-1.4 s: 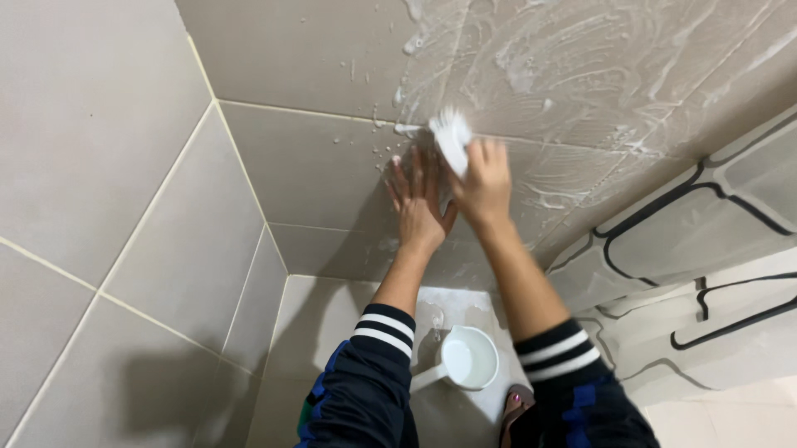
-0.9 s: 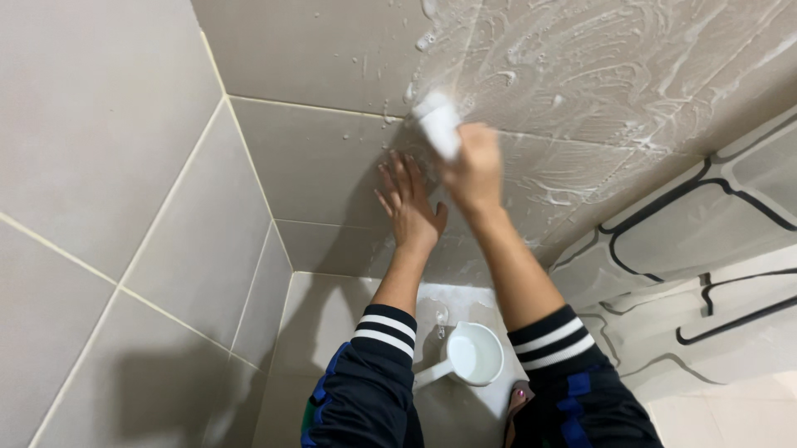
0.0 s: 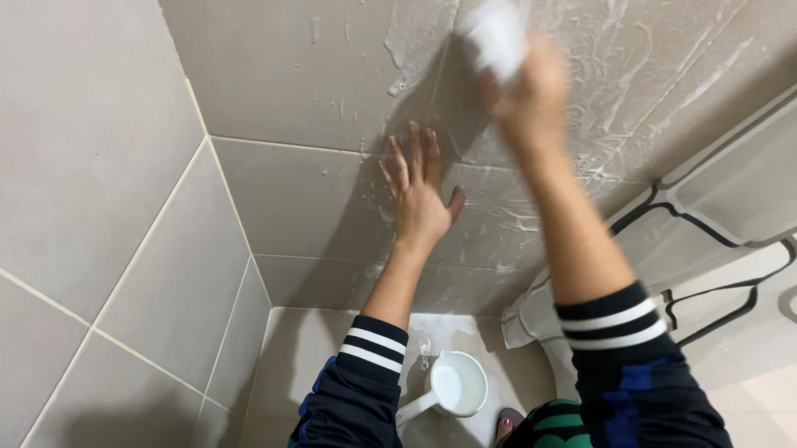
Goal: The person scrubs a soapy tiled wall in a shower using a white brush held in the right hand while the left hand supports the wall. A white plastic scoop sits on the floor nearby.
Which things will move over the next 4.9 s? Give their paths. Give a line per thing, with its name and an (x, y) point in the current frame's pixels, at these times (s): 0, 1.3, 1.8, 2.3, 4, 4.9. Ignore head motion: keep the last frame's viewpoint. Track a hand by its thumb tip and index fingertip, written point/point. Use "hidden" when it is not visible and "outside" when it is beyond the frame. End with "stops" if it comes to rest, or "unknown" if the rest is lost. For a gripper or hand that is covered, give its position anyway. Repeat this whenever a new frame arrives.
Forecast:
white scrub brush: (497, 37) hidden outside outside hidden (765, 16)
left hand: (462, 195)/(431, 135) (472, 171)/(439, 111) (470, 176)/(439, 113) (470, 177)/(438, 111) (503, 195)/(489, 135) (500, 197)/(489, 134)

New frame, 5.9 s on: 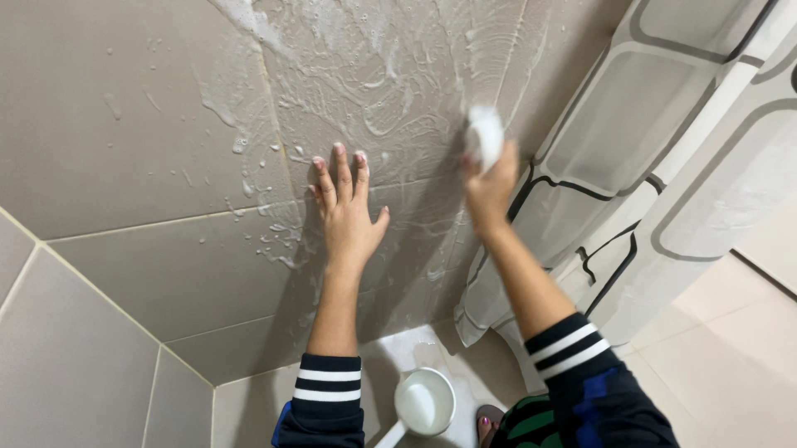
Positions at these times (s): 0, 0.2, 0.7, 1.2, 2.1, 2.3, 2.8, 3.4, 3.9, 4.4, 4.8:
white scrub brush: (483, 137) (488, 128) (495, 170) (488, 192) (472, 199) (461, 183) (489, 187) (464, 201) (456, 202) (446, 203) (434, 208)
left hand: (386, 220)/(363, 162) (380, 226)/(364, 168) (372, 247)/(361, 190) (366, 269)/(351, 215) (361, 273)/(350, 220) (363, 272)/(350, 220) (362, 271)/(349, 221) (366, 274)/(353, 222) stops
right hand: (463, 150)/(491, 144) (467, 138)/(496, 133) (467, 177)/(504, 172) (472, 202)/(500, 193) (459, 211)/(482, 205) (451, 197)/(470, 190) (466, 192)/(498, 186) (451, 209)/(474, 204) (445, 211)/(467, 208) (437, 214)/(456, 207) (431, 221)/(445, 215)

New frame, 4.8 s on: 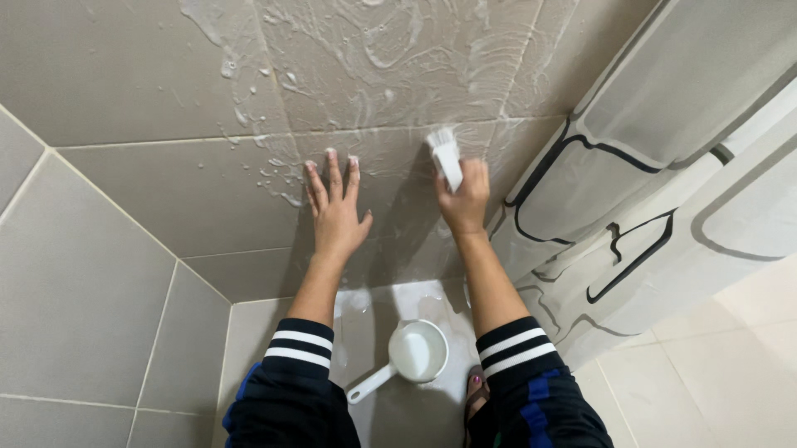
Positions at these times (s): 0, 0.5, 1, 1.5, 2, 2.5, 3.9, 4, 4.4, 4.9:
white scrub brush: (446, 158) (464, 136) (491, 133) (485, 172) (477, 203) (467, 218) (427, 244) (429, 236) (424, 240) (408, 215)
left hand: (369, 222)/(357, 166) (368, 223)/(357, 167) (371, 225)/(357, 170) (377, 236)/(380, 185) (377, 237)/(385, 189) (377, 240)/(386, 191) (375, 241)/(385, 192) (375, 240)/(385, 192) (375, 238)/(385, 190) (362, 242)/(366, 192)
right hand: (442, 173)/(456, 168) (446, 148)/(474, 142) (463, 140)/(508, 133) (470, 167)/(507, 168) (471, 193)/(501, 205) (466, 204)/(494, 219) (429, 232)/(445, 247) (426, 228)/(448, 241) (422, 230)/(439, 244) (393, 216)/(419, 208)

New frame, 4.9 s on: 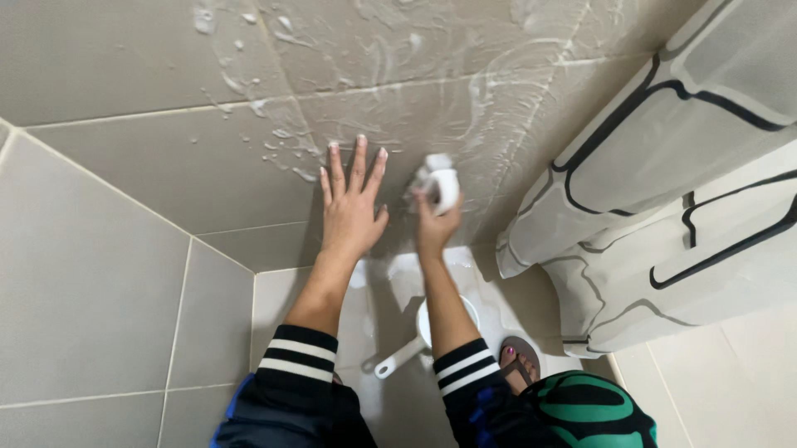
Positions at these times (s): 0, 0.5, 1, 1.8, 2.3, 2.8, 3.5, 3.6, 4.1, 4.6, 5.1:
white scrub brush: (436, 184) (459, 147) (444, 324) (433, 330) (437, 177) (424, 63) (440, 117) (426, 98) (370, 102) (395, 61) (420, 80)
left hand: (384, 218)/(386, 162) (371, 214)/(359, 151) (363, 212)/(351, 145) (361, 214)/(350, 143) (365, 215)/(353, 150) (373, 216)/(350, 149) (397, 202)/(384, 133) (396, 203)/(381, 133) (375, 206)/(346, 138) (371, 209)/(345, 144) (377, 208)/(348, 144)
right hand: (418, 186)/(448, 176) (434, 148)/(471, 141) (437, 338)/(449, 316) (437, 341)/(443, 324) (432, 212)/(452, 190) (411, 91)/(443, 77) (431, 134)/(451, 124) (420, 121)/(442, 106) (369, 133)/(388, 108) (384, 87)/(419, 69) (415, 103)/(440, 83)

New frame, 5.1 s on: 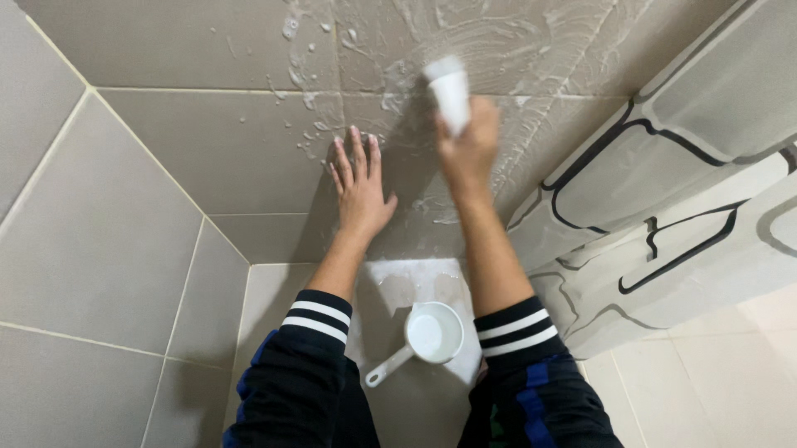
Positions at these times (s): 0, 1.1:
white scrub brush: (448, 93) (549, 113)
left hand: (392, 203)/(376, 142) (408, 206)/(408, 149)
right hand: (441, 113)/(465, 98) (535, 107)/(590, 112)

